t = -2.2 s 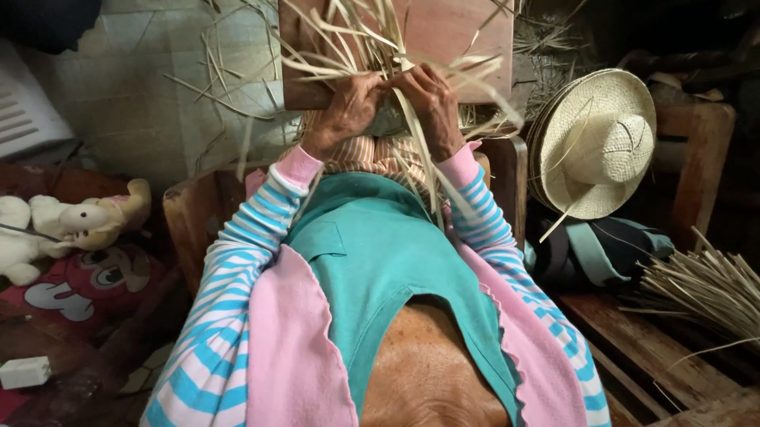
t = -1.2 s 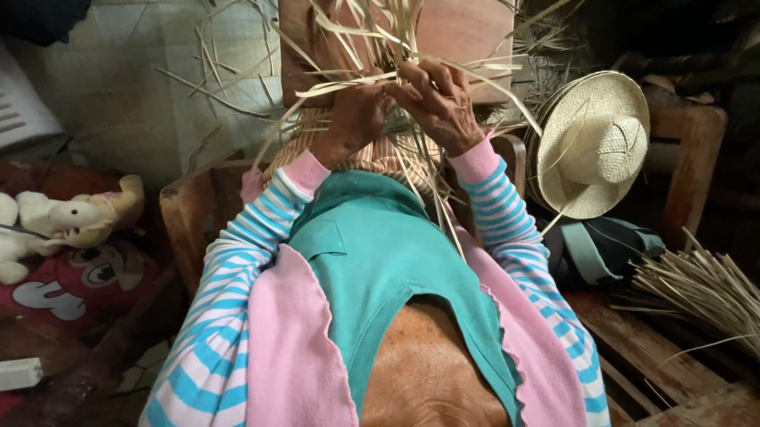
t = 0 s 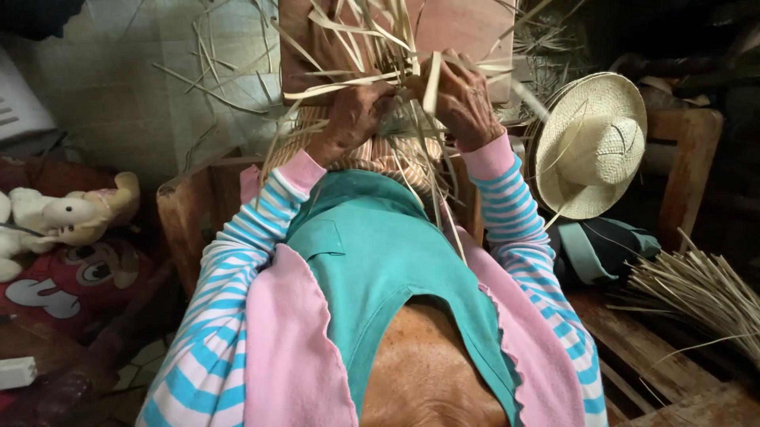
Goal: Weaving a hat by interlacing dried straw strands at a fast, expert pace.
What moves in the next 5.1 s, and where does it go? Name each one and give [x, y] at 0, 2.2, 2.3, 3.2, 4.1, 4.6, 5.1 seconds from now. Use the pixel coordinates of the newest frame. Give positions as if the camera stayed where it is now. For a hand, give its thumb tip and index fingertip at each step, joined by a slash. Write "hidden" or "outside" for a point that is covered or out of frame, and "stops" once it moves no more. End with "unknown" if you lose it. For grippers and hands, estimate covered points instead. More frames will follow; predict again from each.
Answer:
partly woven straw hat: [405, 90] [424, 45] [425, 41] [413, 54] [420, 59] [414, 69] [412, 71]
left hand: [399, 99]/[402, 95] [405, 26]/[400, 40] [405, 27]/[403, 36] [414, 44]/[423, 44] [411, 55]/[408, 63] [412, 61]/[403, 77] [408, 64]/[401, 79]
right hand: [405, 89]/[408, 82] [556, 140]/[552, 142] [456, 80]/[450, 86] [406, 21]/[411, 17] [431, 96]/[420, 101] [415, 70]/[416, 68] [410, 86]/[411, 70]

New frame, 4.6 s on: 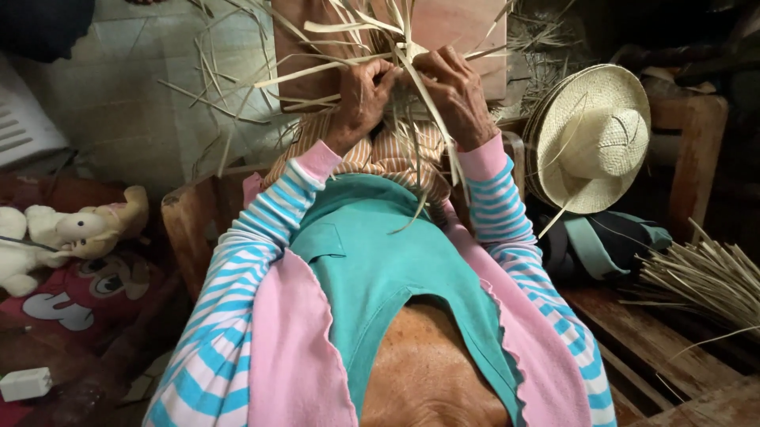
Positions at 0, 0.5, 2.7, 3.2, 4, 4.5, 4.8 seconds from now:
partly woven straw hat: [404, 74] [403, 76] [403, 87] [401, 81] [390, 83] [390, 84] [397, 83]
left hand: [402, 66]/[395, 82] [399, 69]/[393, 85] [370, 101]/[396, 81] [395, 79]/[394, 77] [363, 80]/[372, 80] [388, 88]/[386, 92] [396, 97]/[403, 85]
right hand: [404, 75]/[404, 73] [402, 91]/[401, 75] [416, 88]/[407, 71] [408, 100]/[408, 101] [399, 105]/[393, 87] [400, 98]/[394, 86] [398, 86]/[399, 84]

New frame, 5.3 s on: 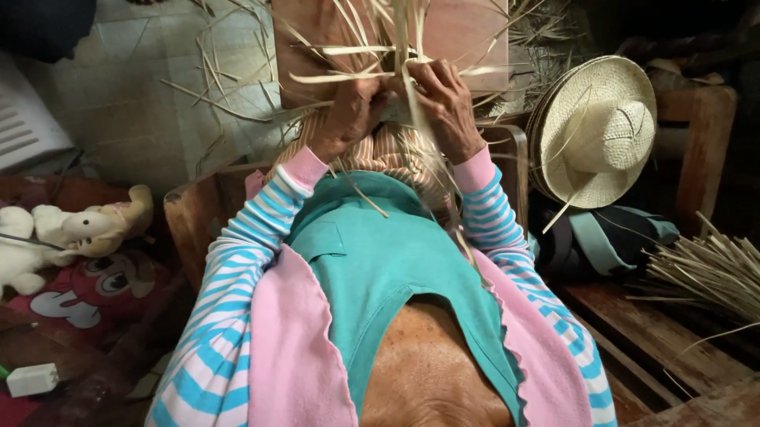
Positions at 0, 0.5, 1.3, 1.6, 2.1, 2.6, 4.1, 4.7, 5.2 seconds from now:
partly woven straw hat: [399, 81] [403, 88] [405, 87] [407, 84] [410, 88] [392, 85] [405, 87] [396, 95] [396, 98]
left hand: [394, 91]/[399, 93] [397, 93]/[402, 92] [405, 98]/[407, 88] [395, 96]/[403, 91] [385, 93]/[362, 106] [378, 87]/[374, 86] [389, 90]/[385, 98] [388, 94]/[386, 101] [389, 111]/[388, 112]
right hand: [401, 85]/[397, 81] [401, 83]/[405, 87] [420, 77]/[418, 74] [423, 91]/[417, 88] [506, 46]/[501, 61] [404, 94]/[398, 87] [413, 117]/[406, 122] [395, 109]/[396, 108] [391, 76]/[405, 86]

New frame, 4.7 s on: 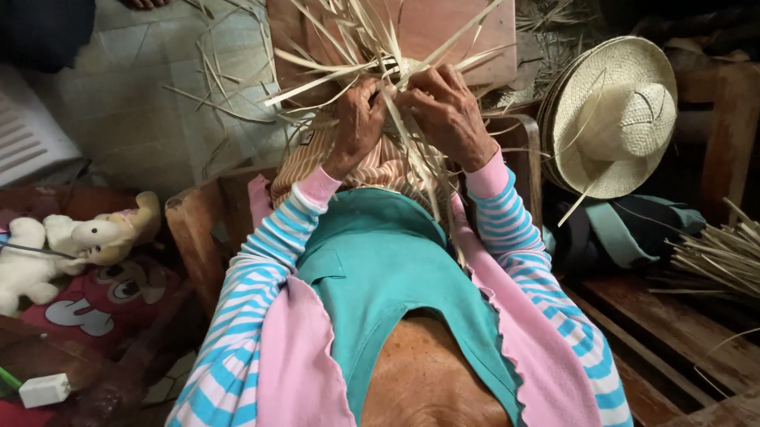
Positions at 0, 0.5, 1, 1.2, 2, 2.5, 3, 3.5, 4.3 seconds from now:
partly woven straw hat: [397, 88] [396, 91] [392, 95] [398, 100] [396, 107] [396, 108] [392, 109] [389, 114] [384, 113]
left hand: [389, 87]/[387, 95] [391, 105]/[389, 106] [380, 104]/[384, 89] [391, 103]/[383, 96] [398, 112]/[377, 110] [381, 119]/[366, 111] [393, 108]/[377, 103] [381, 115]/[370, 119] [371, 113]/[375, 116]
right hand: [396, 102]/[397, 101] [389, 67]/[405, 77] [404, 95]/[402, 85] [409, 102]/[414, 107] [400, 145]/[395, 147] [401, 122]/[393, 112] [399, 131]/[402, 133] [386, 143]/[387, 134] [392, 138]/[384, 124]

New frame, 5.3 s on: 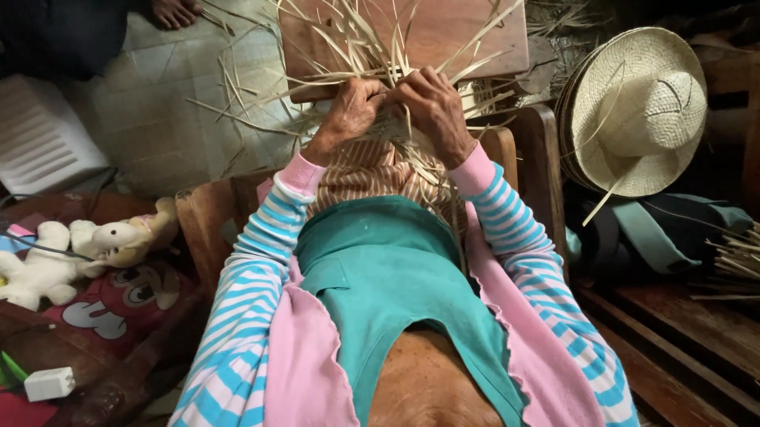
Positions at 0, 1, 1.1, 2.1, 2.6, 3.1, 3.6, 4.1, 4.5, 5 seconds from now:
partly woven straw hat: [391, 97] [398, 98] [399, 99] [406, 106] [393, 98] [400, 99] [404, 101] [403, 103] stops
left hand: [391, 95]/[377, 108] [395, 103]/[394, 105] [394, 106]/[395, 109] [386, 105]/[385, 111] [393, 105]/[393, 105] [382, 103]/[392, 99] [388, 98]/[384, 111] [392, 102]/[386, 113] [395, 104]/[391, 111] [397, 115]/[397, 117]
right hand: [382, 107]/[390, 99] [397, 83]/[399, 86] [401, 81]/[402, 86] [474, 39]/[478, 35] [383, 92]/[392, 96] [397, 135]/[396, 133] [407, 118]/[405, 116] [412, 112]/[405, 104] [396, 111]/[393, 109] [410, 94]/[404, 100]

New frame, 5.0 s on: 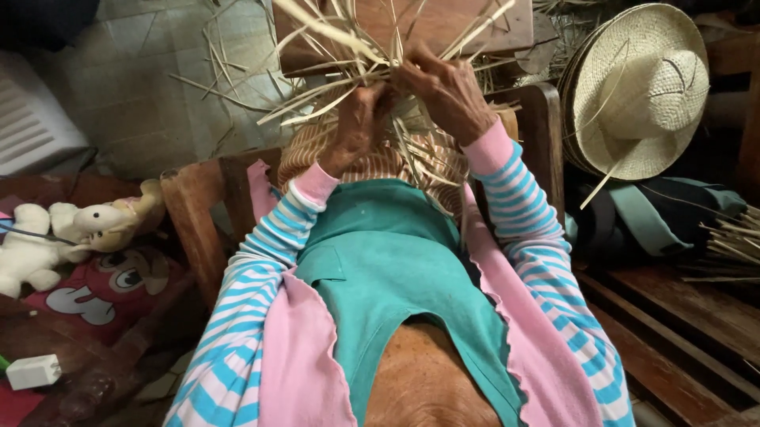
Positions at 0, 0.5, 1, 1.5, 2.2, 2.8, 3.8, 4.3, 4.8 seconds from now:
partly woven straw hat: [399, 83] [402, 88] [397, 92] [401, 94] [399, 99] [395, 89] stops
left hand: [396, 93]/[396, 95] [391, 93]/[374, 104] [389, 99]/[391, 88] [393, 93]/[381, 92] [402, 100]/[380, 86] [366, 116]/[371, 112] [353, 79]/[386, 88] [349, 73]/[393, 94] [377, 100]/[383, 85]
right hand: [411, 69]/[405, 76] [408, 65]/[416, 72] [407, 76]/[404, 68] [407, 113]/[407, 117] [413, 94]/[392, 83] [407, 116]/[415, 109] [414, 91]/[411, 80] [414, 105]/[403, 71] [420, 73]/[421, 61]

